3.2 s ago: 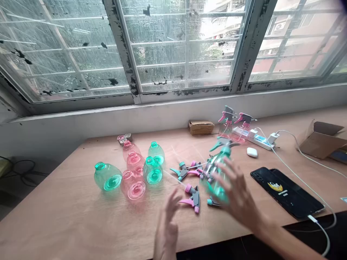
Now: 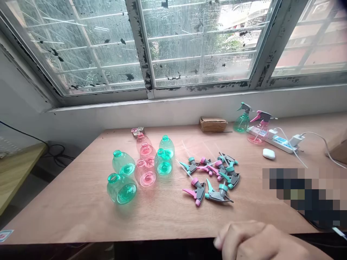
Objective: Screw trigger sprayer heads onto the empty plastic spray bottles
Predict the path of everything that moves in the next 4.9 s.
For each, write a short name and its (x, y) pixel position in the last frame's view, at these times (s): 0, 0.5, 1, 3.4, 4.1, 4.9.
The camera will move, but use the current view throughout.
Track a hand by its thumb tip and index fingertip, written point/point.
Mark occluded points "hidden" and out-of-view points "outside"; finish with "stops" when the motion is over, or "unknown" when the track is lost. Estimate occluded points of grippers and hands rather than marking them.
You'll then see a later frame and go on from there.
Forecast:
pink and gray trigger sprayer: hidden (219, 186) (210, 199) stops
pink plastic bottle: (257, 134) (257, 134) (257, 134) hidden (149, 191) (149, 191)
pink and gray trigger sprayer: (263, 117) (263, 117) (263, 113) (216, 169) stops
teal and gray trigger sprayer: (245, 108) (245, 108) (245, 108) (244, 106) (257, 131) outside
right hand: outside (227, 190)/(216, 181) (253, 112)/(255, 104) (246, 105)/(246, 108) unknown

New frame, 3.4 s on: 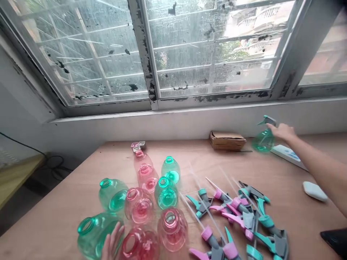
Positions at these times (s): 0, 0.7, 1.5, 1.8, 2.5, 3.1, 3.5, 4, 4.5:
green plastic bottle: (263, 142) hidden hidden outside outside outside outside outside outside
teal and gray trigger sprayer: (269, 121) (305, 162) hidden outside (296, 248) (292, 244) (292, 241) (299, 253) outside

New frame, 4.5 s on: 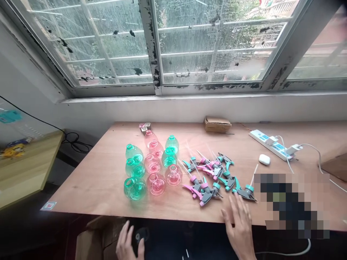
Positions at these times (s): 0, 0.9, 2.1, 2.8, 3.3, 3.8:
pink and gray trigger sprayer: (205, 194) (205, 194) (199, 193) (211, 212) hidden hidden
pink plastic bottle: (156, 183) (156, 183) (158, 185) (168, 187) (173, 189) (177, 191)
left hand: (144, 233)/(141, 222) (172, 210)/(178, 196) (165, 182)/(154, 171) (169, 189)/(164, 180) unknown
right hand: (223, 212)/(229, 198) (210, 212)/(210, 200) (191, 194)/(196, 180) (200, 214)/(200, 195) unknown

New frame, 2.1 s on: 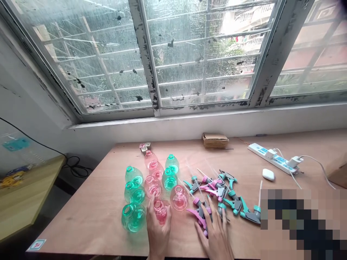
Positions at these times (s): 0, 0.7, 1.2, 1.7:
pink and gray trigger sprayer: (205, 219) (220, 243) hidden hidden
pink plastic bottle: (160, 211) (171, 213) (176, 215) (181, 217)
left hand: (167, 206)/(155, 194) (172, 216)/(166, 204) unknown
right hand: (197, 221)/(200, 203) (208, 248)/(206, 221) unknown

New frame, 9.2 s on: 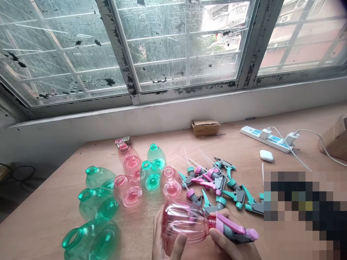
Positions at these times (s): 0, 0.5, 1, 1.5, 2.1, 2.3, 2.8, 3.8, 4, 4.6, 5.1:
pink plastic bottle: (185, 222) (185, 220) (188, 219) (190, 216) (191, 216) (186, 219) (189, 219) (184, 221) (190, 215) (190, 218) (186, 223)
left hand: (180, 229)/(167, 204) (180, 240)/(166, 203) (183, 242)/(167, 204) (187, 239)/(167, 206) (183, 235)/(166, 206) (183, 240)/(168, 203) (182, 247)/(167, 205) (173, 225)/(164, 207) (178, 230)/(166, 208) (182, 233)/(171, 206) (184, 237)/(167, 205)
right hand: (210, 228)/(209, 223) (208, 229)/(208, 225) (212, 228)/(211, 223) (214, 223)/(212, 216) (214, 225)/(210, 218) (210, 230)/(209, 224) (214, 228)/(211, 219) (208, 236)/(206, 224) (215, 226)/(210, 216) (215, 226)/(212, 215) (211, 233)/(207, 224)

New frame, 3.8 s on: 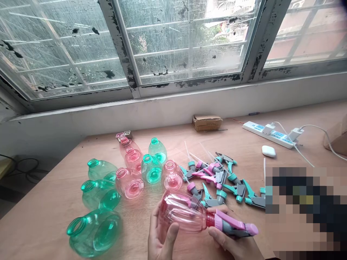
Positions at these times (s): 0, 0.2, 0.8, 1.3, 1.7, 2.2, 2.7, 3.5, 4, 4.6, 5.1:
pink and gray trigger sprayer: (234, 225) (239, 218) (240, 219) (237, 223) (239, 223) (241, 218) stops
pink plastic bottle: (184, 212) (190, 207) (191, 210) (186, 215) (187, 214) (191, 215) (192, 212) stops
left hand: (173, 215)/(165, 199) (179, 221)/(167, 200) (182, 223)/(172, 198) (184, 227)/(167, 198) (180, 232)/(162, 197) (188, 236)/(167, 197) (190, 227)/(171, 198) (187, 230)/(177, 200) (186, 228)/(173, 199) (186, 228)/(168, 197) (186, 229)/(170, 199)
right hand: (208, 226)/(206, 215) (215, 218)/(210, 208) (215, 217)/(212, 207) (211, 223)/(206, 216) (212, 224)/(209, 212) (217, 218)/(212, 211) (218, 216)/(214, 207) (215, 220)/(212, 208) (219, 214)/(215, 206) stops

